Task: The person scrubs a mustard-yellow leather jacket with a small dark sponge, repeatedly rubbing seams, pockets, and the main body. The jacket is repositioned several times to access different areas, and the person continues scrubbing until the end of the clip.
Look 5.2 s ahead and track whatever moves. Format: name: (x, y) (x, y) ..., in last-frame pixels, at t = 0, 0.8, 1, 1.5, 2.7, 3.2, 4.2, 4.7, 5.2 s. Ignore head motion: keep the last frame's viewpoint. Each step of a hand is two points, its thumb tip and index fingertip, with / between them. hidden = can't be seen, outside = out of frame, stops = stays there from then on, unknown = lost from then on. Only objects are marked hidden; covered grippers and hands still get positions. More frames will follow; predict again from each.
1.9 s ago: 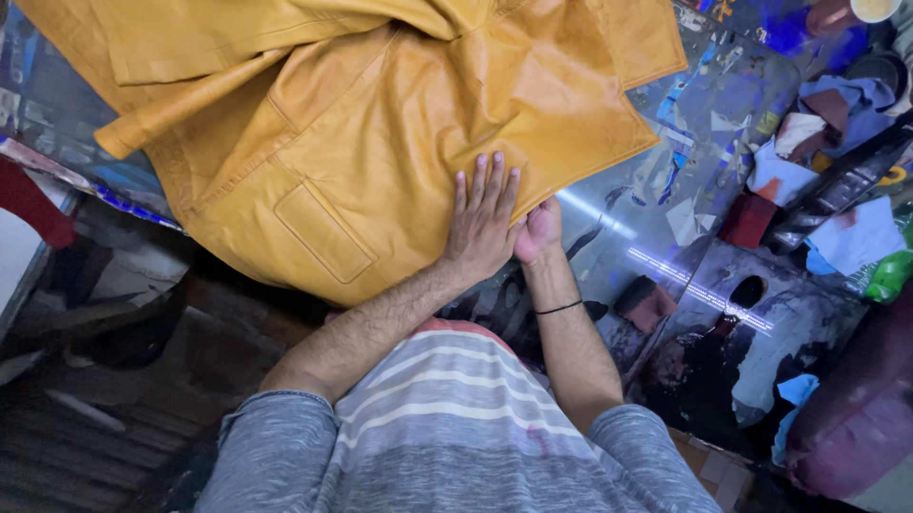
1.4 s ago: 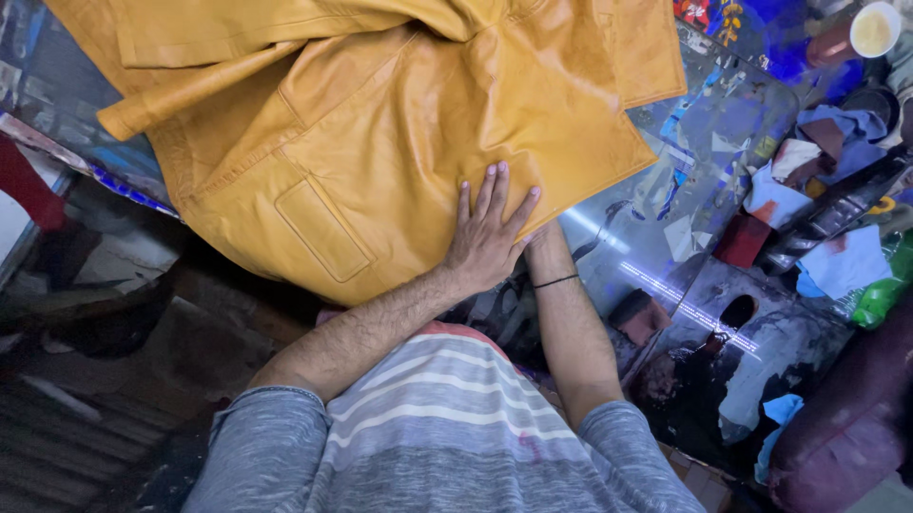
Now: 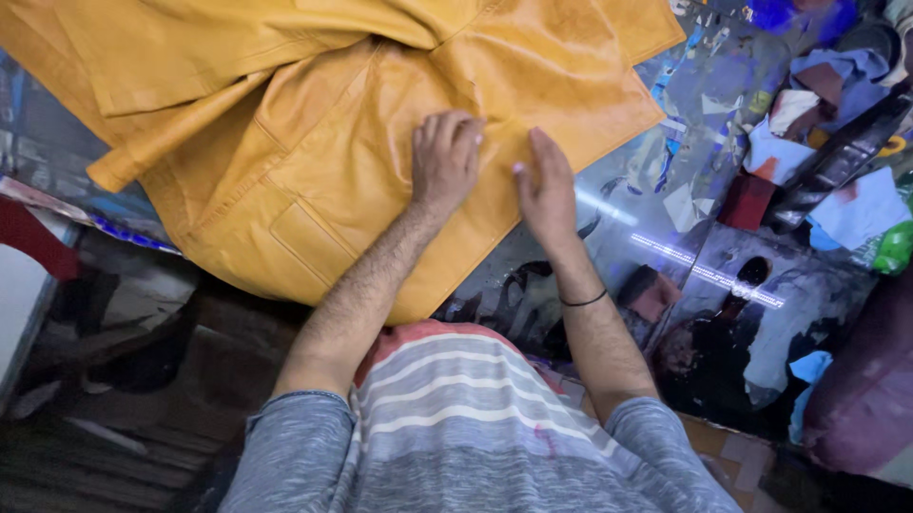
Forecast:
mustard-yellow leather jacket: (364, 128) (330, 88) (342, 71) (357, 56) (363, 58) (354, 13) (352, 5) outside outside
small dark sponge: (649, 295) (649, 295) (649, 295) (649, 295) (644, 269) (592, 168) (581, 113) (527, 144) (507, 160)
left hand: (480, 143)/(480, 118) (433, 72)/(421, 71) (449, 66)/(435, 67) (472, 64)/(453, 62) (479, 53)/(462, 42) (487, 41)/(471, 37) (487, 52)/(473, 46) (496, 53)/(484, 47) (497, 58)/(487, 53)
right hand: (523, 166)/(545, 132) (452, 189)/(503, 138) (454, 186)/(506, 136) (455, 193)/(519, 157) (608, 269)/(630, 276) (548, 174)/(563, 165) (535, 134)/(544, 121) (494, 170)/(500, 146) (483, 165)/(484, 145)

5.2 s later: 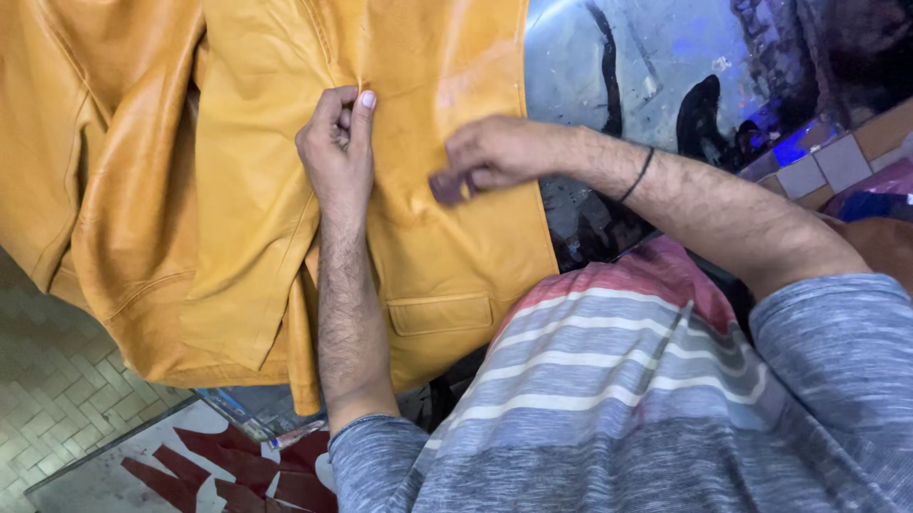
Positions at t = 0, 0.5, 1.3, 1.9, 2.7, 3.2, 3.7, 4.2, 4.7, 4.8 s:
mustard-yellow leather jacket: (285, 178) (287, 184) (277, 189) (278, 190) (266, 193) (272, 200) (271, 213) (310, 245) (327, 256) (323, 258)
small dark sponge: (451, 185) (476, 122) (475, 163) (501, 186) (500, 210) (498, 205) (496, 201) (494, 195) (501, 145) (527, 234)
left hand: (369, 98)/(362, 105) (366, 103)/(360, 108) (365, 103)/(359, 107) (368, 100)/(362, 107) (358, 99)/(351, 102) (358, 105)/(350, 108) (356, 113)/(345, 112) (365, 196)/(352, 205) (349, 200)/(343, 210) (347, 198)/(338, 204)
right hand: (472, 148)/(452, 140) (491, 148)/(475, 133) (496, 171)/(463, 170) (522, 185)/(495, 177) (520, 186)/(505, 181) unknown

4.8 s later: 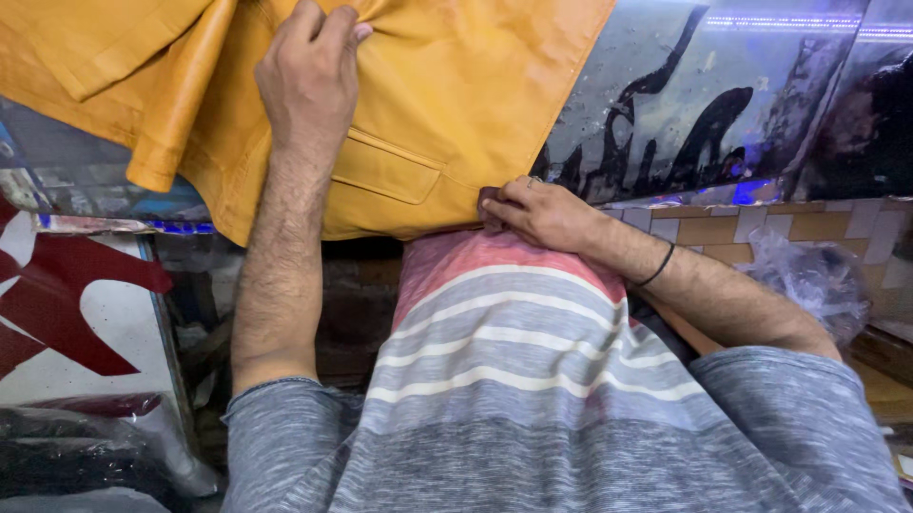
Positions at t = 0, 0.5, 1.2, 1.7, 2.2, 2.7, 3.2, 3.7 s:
mustard-yellow leather jacket: (278, 68) (294, 59) (290, 64) (280, 71) (280, 77) (288, 69) (310, 29) (323, 43)
small dark sponge: (491, 207) (541, 116) (568, 103) (532, 98) (593, 65) (565, 68) outside outside
left hand: (358, 31)/(344, 27) (371, 30)/(364, 18) (367, 37)/(358, 25) (363, 38)/(353, 31) (360, 44)/(349, 39) (363, 59)/(351, 57) outside outside
right hand: (517, 180)/(507, 167) (530, 153)/(522, 143) (557, 162)/(538, 141) (556, 101)/(542, 88) (581, 113)/(562, 99) (618, 41)/(594, 30) outside outside

